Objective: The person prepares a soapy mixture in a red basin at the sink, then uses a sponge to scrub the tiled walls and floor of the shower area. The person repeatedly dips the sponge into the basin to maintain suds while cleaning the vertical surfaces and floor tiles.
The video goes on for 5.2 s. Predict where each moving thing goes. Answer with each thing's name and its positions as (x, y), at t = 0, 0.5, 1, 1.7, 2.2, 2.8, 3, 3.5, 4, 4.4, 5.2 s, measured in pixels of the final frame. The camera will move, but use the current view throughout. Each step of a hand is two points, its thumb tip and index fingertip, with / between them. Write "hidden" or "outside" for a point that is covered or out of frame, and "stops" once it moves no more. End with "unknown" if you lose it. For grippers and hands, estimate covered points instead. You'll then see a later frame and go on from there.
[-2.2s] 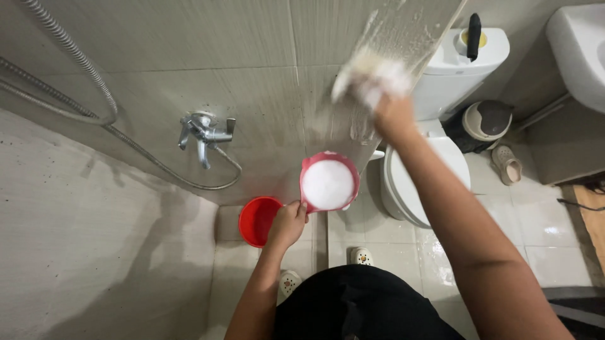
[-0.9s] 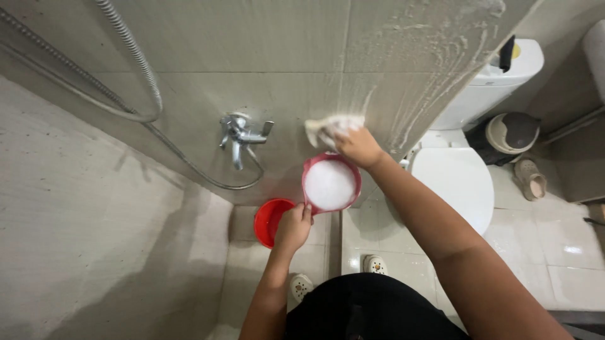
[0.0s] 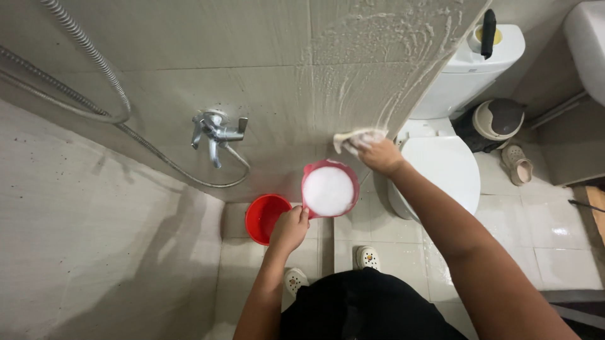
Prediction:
pink plastic dipper: (330, 189) (337, 182) (338, 172) (322, 173) (327, 169) (330, 175) (334, 173) (340, 184) (330, 188) (324, 186) (324, 214)
cream scrubbing cloth: (357, 140) (392, 88) (354, 114) (335, 126) (388, 29) (420, 17) (425, 17) (386, 108) (362, 148) (385, 115) (394, 204)
left hand: (307, 208)/(306, 219) (314, 203)/(311, 217) (313, 194)/(312, 207) (303, 197)/(302, 208) (303, 192)/(303, 202) (305, 199)/(308, 213) (309, 198)/(309, 214) (314, 206)/(313, 216) (306, 210)/(306, 224) (302, 210)/(301, 223) (300, 240)/(296, 252)
right hand: (364, 157)/(349, 146) (388, 102)/(374, 98) (355, 130)/(344, 121) (337, 139)/(327, 131) (386, 58)/(373, 40) (427, 32)/(427, 10) (420, 37)/(425, 15) (383, 130)/(367, 114) (365, 159)/(349, 148) (382, 132)/(371, 119) (389, 208)/(390, 200)

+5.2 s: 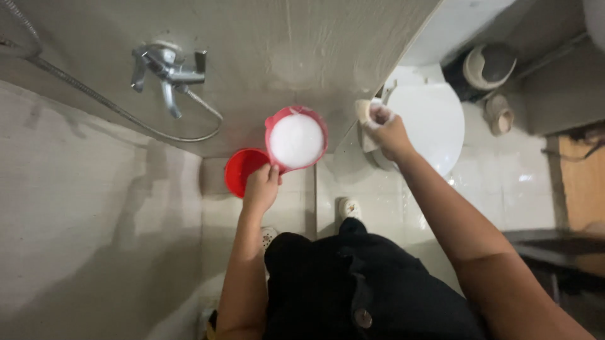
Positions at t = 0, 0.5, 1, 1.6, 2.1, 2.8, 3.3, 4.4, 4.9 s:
pink plastic dipper: (297, 138) (298, 183) (305, 211) (308, 204) (320, 192) (332, 170) (334, 136) (350, 140) (367, 157)
cream scrubbing cloth: (370, 117) (327, 182) (320, 204) (316, 200) (321, 188) (368, 179) (357, 159) hidden (370, 204)
left hand: (275, 166)/(275, 179) (279, 205)/(274, 212) (281, 226)/(278, 227) (287, 221)/(283, 223) (296, 210)/(295, 210) (312, 185)/(309, 191) (318, 156)/(319, 167) (332, 156)/(329, 163) (346, 169)/(341, 175)
right hand: (364, 123)/(366, 113) (330, 178)/(326, 167) (317, 208)/(322, 198) (316, 208)/(319, 195) (331, 198)/(321, 186) (368, 186)/(372, 176) (342, 169)/(345, 159) (344, 164)/(349, 147) (354, 209)/(358, 200)

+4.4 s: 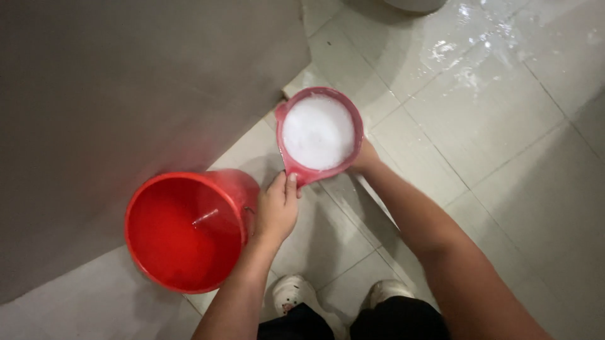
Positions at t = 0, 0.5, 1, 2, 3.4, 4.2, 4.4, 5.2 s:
pink plastic dipper: (320, 132) (358, 149) (401, 181) outside (216, 51) (203, 47) (200, 45) (250, 109)
cream scrubbing cloth: hidden (380, 195) (421, 253) outside (269, 28) (244, 19) (251, 7) (339, 166)
left hand: (293, 175)/(294, 183) (326, 184)/(322, 190) (357, 205)/(356, 207) outside (209, 90)/(220, 100) (193, 82)/(200, 93) (189, 79)/(196, 91) (229, 130)/(232, 134)
right hand: (325, 159)/(326, 125) (358, 208)/(362, 191) (396, 270)/(401, 250) outside (252, 64)/(248, 43) (237, 51)/(229, 29) (250, 41)/(248, 25) (339, 162)/(343, 159)

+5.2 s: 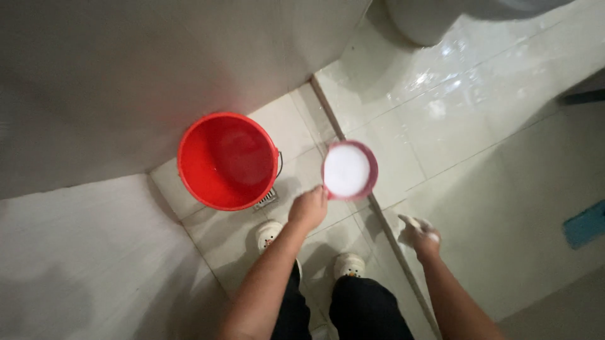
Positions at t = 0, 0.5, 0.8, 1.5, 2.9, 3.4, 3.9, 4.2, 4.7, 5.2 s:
pink plastic dipper: (349, 170) (379, 216) (386, 231) (394, 210) (303, 98) (307, 103) (308, 104) (297, 95) (308, 102) (313, 93)
cream scrubbing cloth: (412, 228) (388, 211) (366, 225) (386, 187) outside outside outside outside (359, 5) (379, 37)
left hand: (324, 192)/(321, 195) (349, 241)/(344, 242) (348, 259)/(341, 258) (347, 238)/(337, 238) (266, 152)/(272, 170) (271, 157)/(273, 175) (275, 156)/(278, 173) (267, 149)/(274, 169) (281, 157)/(284, 176) (281, 149)/(284, 166)
right hand: (415, 225)/(415, 220) (386, 218)/(397, 204) (360, 220)/(364, 204) (393, 194)/(389, 177) outside (397, 15)/(341, 20) (396, 27)/(353, 6) outside (385, 12)/(376, 4) (389, 30)/(379, 28)

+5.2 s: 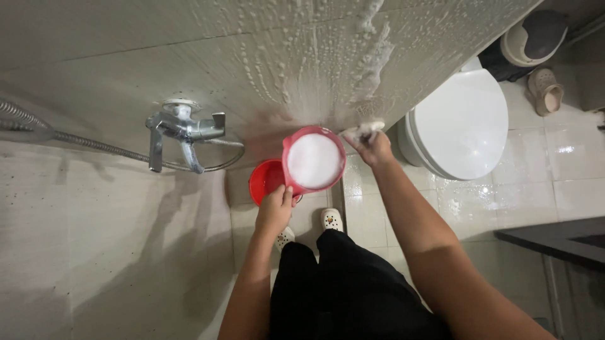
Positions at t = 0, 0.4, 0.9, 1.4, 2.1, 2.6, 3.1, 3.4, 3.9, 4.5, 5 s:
pink plastic dipper: (314, 159) (316, 159) (327, 149) (329, 139) (322, 150) (277, 166) (257, 174) (249, 172) (260, 174) (265, 166) (265, 169)
cream scrubbing cloth: (365, 130) (370, 121) (359, 122) (363, 127) (359, 96) (304, 55) (291, 129) (288, 119) (319, 126) (306, 73) (292, 47)
left hand: (291, 187)/(291, 198) (294, 188)/(293, 199) (302, 174)/(299, 185) (307, 164)/(303, 176) (298, 176)/(298, 184) (256, 197)/(258, 204) (238, 204)/(240, 211) (233, 203)/(235, 206) (241, 203)/(244, 213) stops
right hand: (371, 127)/(365, 126) (379, 124)/(370, 120) (363, 124)/(359, 119) (352, 135)/(357, 134) (371, 95)/(370, 94) (297, 73)/(301, 52) (295, 141)/(290, 133) (295, 137)/(290, 126) (345, 146)/(324, 133) (310, 119)/(287, 96) (288, 109)/(275, 81)

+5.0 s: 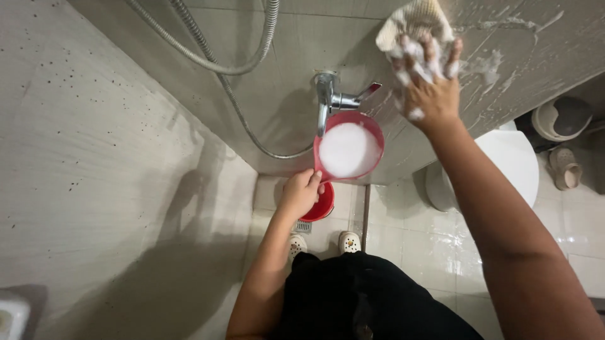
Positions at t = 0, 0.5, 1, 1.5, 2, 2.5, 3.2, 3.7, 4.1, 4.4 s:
pink plastic dipper: (349, 146) (346, 151) (344, 150) (345, 148) (351, 147) (353, 141) (358, 144) (363, 141) (371, 141) (369, 137)
cream scrubbing cloth: (414, 33) (390, 49) (354, 23) (337, 42) (359, 40) (419, 34) (375, 127) (541, 3) (361, 29) outside
left hand: (319, 174)/(319, 189) (319, 176)/(318, 189) (315, 175)/(314, 189) (316, 172)/(315, 188) (322, 173)/(322, 185) (324, 168)/(324, 183) (331, 166)/(329, 177) (332, 163)/(329, 175) (336, 163)/(332, 175) (336, 160)/(335, 174)
right hand: (390, 92)/(384, 65) (420, 87)/(391, 74) (384, 47)/(358, 40) (359, 65)/(344, 55) (371, 54)/(366, 48) (420, 47)/(419, 40) (383, 137)/(386, 124) (522, 16)/outside (386, 59)/(350, 47) outside

